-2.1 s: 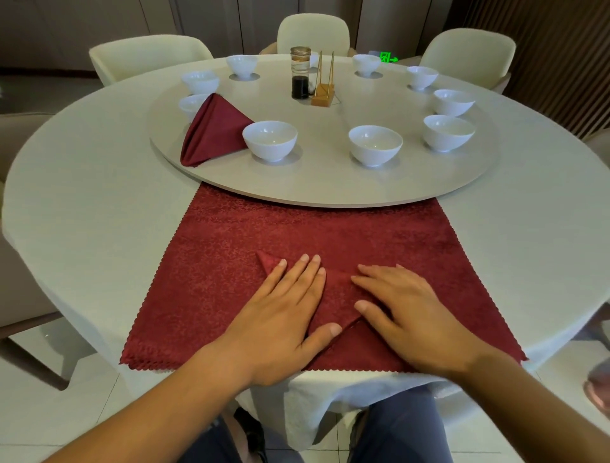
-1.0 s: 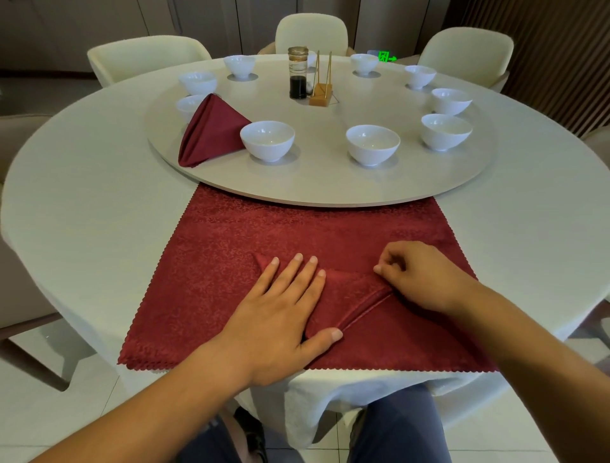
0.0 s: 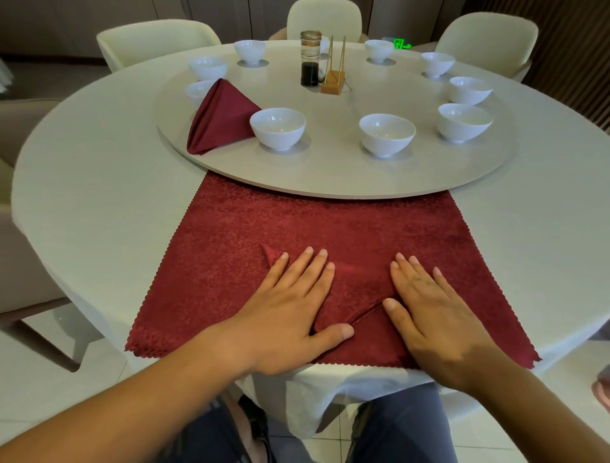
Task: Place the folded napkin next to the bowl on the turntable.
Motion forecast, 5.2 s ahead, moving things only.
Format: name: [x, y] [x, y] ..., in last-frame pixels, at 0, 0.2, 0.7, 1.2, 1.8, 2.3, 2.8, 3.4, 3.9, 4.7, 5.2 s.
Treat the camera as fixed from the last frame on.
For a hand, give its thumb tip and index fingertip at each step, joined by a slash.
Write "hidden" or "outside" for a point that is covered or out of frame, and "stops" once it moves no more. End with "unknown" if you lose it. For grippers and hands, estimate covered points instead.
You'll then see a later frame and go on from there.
dark red cloth napkin: [343, 291] [337, 286] [338, 290] [328, 289] [333, 290] [334, 267] [345, 279] [336, 190] [333, 143] [331, 133] [240, 115]
left hand: [348, 324]/[333, 260] [383, 302]/[379, 254] [321, 280]/[309, 237] [334, 330]/[320, 246] [333, 320]/[324, 305] [304, 251]/[311, 236] [342, 244]/[337, 208] [340, 147]/[333, 134] [341, 108]/[335, 100] [328, 160]/[319, 147] [330, 198]/[321, 162]
right hand: [392, 300]/[388, 256] [394, 300]/[389, 256] [394, 299]/[390, 255] [337, 350]/[320, 299] [335, 346]/[325, 309] [355, 246]/[355, 247] [348, 238]/[344, 213] [348, 142]/[351, 143] [344, 104]/[348, 108] [349, 128]/[352, 135] [342, 187]/[342, 170]

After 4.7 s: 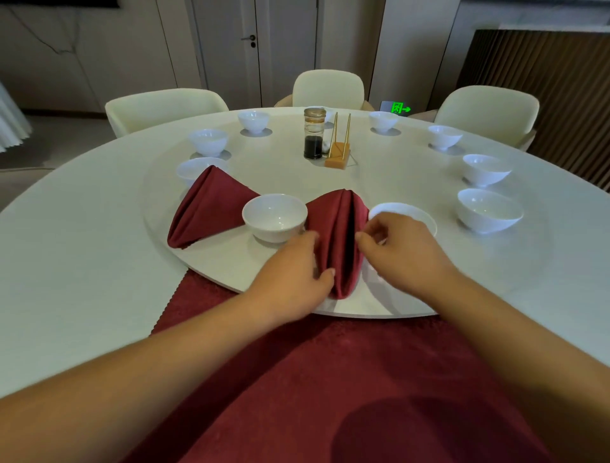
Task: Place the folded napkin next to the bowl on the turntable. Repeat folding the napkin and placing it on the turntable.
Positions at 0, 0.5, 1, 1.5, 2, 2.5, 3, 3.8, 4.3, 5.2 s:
dark red cloth napkin: [336, 237] [227, 212] stops
dark red cloth napkin: [329, 377] [329, 377] [329, 377] [329, 377] [329, 377] [329, 377] [329, 377] [354, 391] [336, 406] [331, 409]
left hand: [333, 270]/[322, 249] [336, 318]/[324, 266] [301, 318]/[286, 272] [329, 349]/[328, 294] [323, 355]/[313, 291] [299, 351]/[289, 286] [305, 442]/[304, 381] outside outside outside/[287, 431]
right hand: [359, 233]/[363, 240] [351, 305]/[350, 276] [379, 338]/[383, 288] [375, 344]/[371, 299] [389, 340]/[392, 293] [371, 342]/[373, 294] outside/[397, 435] outside outside [333, 407]/[349, 401]

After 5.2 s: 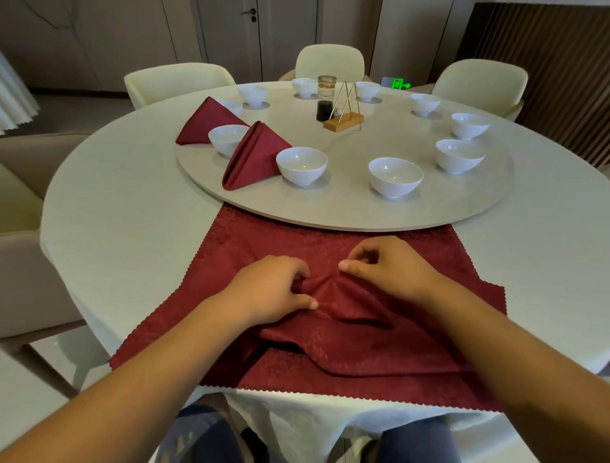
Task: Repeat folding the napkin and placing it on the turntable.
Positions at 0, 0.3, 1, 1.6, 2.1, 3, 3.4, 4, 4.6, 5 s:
dark red cloth napkin: [334, 320] [329, 328] [325, 327] [327, 322] [331, 315] [338, 316] [348, 320] [341, 326] [338, 318] [338, 309]
left hand: [321, 303]/[308, 284] [300, 286]/[265, 292] [309, 280]/[287, 290] [307, 281]/[302, 268] [312, 292]/[291, 248] [324, 299]/[313, 252] [347, 291]/[331, 245] [344, 285]/[344, 254] [336, 270]/[332, 249] [342, 298]/[328, 253]
right hand: [338, 267]/[348, 269] [356, 314]/[341, 273] [337, 266]/[340, 264] [338, 254]/[324, 254] [348, 254]/[363, 242] [379, 249]/[391, 247] [403, 253]/[427, 263] [346, 287]/[339, 260] [340, 277]/[339, 249] [338, 270]/[333, 249]

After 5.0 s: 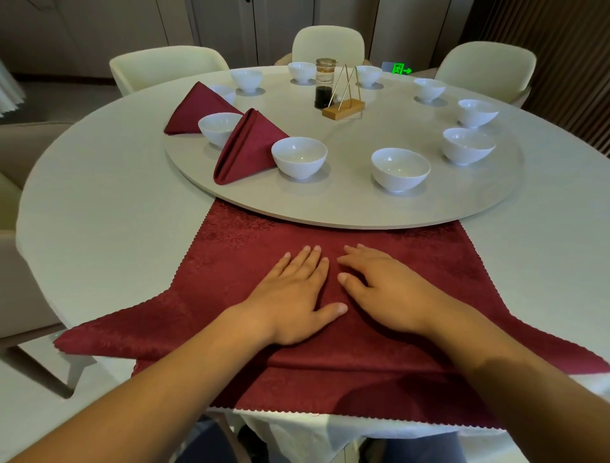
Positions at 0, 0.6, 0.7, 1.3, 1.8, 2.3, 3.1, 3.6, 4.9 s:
dark red cloth napkin: [338, 310] [339, 306] [340, 307] [339, 303] [344, 306] [342, 300] [347, 302] [323, 308] [301, 312]
left hand: [344, 304]/[328, 254] [340, 307]/[334, 264] [338, 306]/[333, 264] [336, 305]/[331, 262] [340, 312]/[330, 263] [415, 337]/[408, 281] [402, 329]/[400, 281] [272, 318]/[269, 269] [253, 324]/[264, 313]
right hand: [340, 274]/[334, 250] [348, 319]/[345, 275] [350, 318]/[344, 274] [345, 340]/[337, 290] [436, 351]/[434, 294] [462, 350]/[461, 296] [422, 350]/[410, 341] [406, 357]/[402, 343] [284, 351]/[288, 294]

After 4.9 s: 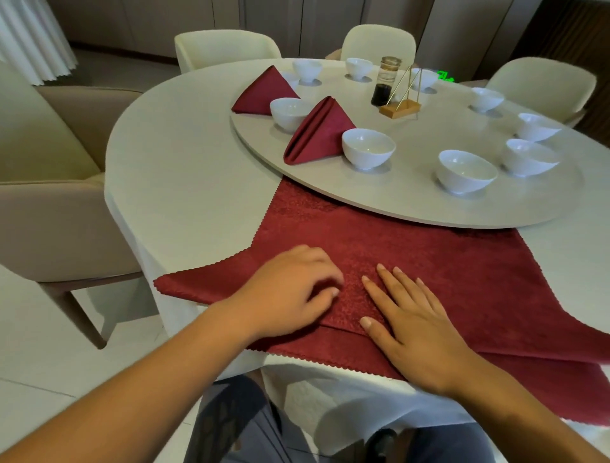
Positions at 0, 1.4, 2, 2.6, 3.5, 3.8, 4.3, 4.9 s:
dark red cloth napkin: [381, 286] [430, 293] [435, 305] [392, 296] [377, 295] [377, 294] [375, 292] [383, 297]
left hand: [335, 291]/[342, 284] [463, 348]/[458, 356] [434, 379]/[433, 381] [438, 351]/[431, 289] [424, 347]/[428, 290] [411, 344]/[446, 304] [430, 357]/[430, 298] [436, 381]/[429, 296]
right hand: [368, 317]/[363, 270] [569, 359]/[574, 362] [569, 289]/[573, 293] [452, 237]/[452, 229] [436, 234]/[429, 236] [427, 234]/[427, 228] [436, 224]/[441, 230] [505, 339]/[485, 293]

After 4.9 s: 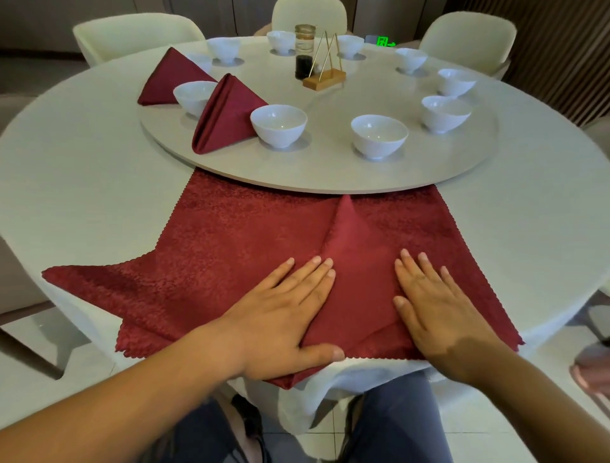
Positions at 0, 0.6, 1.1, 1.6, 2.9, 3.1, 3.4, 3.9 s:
dark red cloth napkin: [291, 277] [290, 277] [289, 278] [294, 284] [318, 285] [329, 283] [340, 281] [360, 273]
left hand: [342, 351]/[336, 268] [342, 351]/[334, 268] [340, 349]/[334, 264] [306, 394]/[307, 363] [322, 362]/[351, 340] [321, 363]/[349, 344] [338, 323]/[362, 318] [260, 291]/[256, 294]
right hand: [403, 297]/[394, 255] [323, 230]/[321, 213] [356, 254]/[349, 252] [354, 314]/[348, 301] [398, 315]/[392, 313] [428, 306]/[417, 304] [379, 343]/[383, 335] [445, 317]/[448, 330]

